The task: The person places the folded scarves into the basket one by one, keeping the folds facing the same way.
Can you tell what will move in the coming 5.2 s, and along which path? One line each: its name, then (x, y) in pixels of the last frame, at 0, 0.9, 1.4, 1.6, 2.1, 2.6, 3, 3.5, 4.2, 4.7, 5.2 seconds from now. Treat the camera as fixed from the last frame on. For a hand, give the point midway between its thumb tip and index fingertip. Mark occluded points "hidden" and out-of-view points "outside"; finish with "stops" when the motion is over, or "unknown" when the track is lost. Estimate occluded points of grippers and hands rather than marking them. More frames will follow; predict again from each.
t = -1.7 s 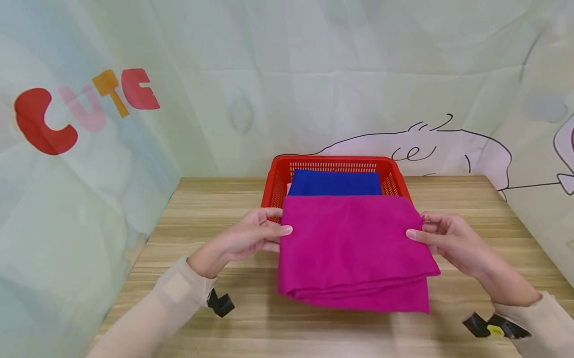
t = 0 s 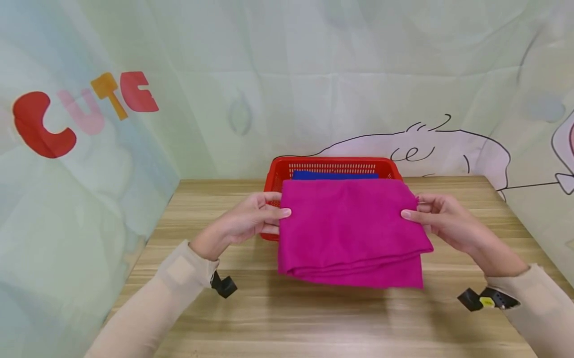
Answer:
folded magenta scarf: (351, 230) (350, 221) (350, 214) (348, 211) (346, 204) (345, 197) (345, 193) (345, 189) (345, 184) (342, 182) (339, 180)
left hand: (282, 206) (281, 198) (278, 190) (276, 188) (273, 183) (273, 177) (274, 173) (275, 169) (277, 165) stops
right hand: (389, 212) (388, 203) (388, 198) (386, 196) (380, 188) (378, 181) (378, 176) (379, 174) (378, 171) (375, 168) (371, 167)

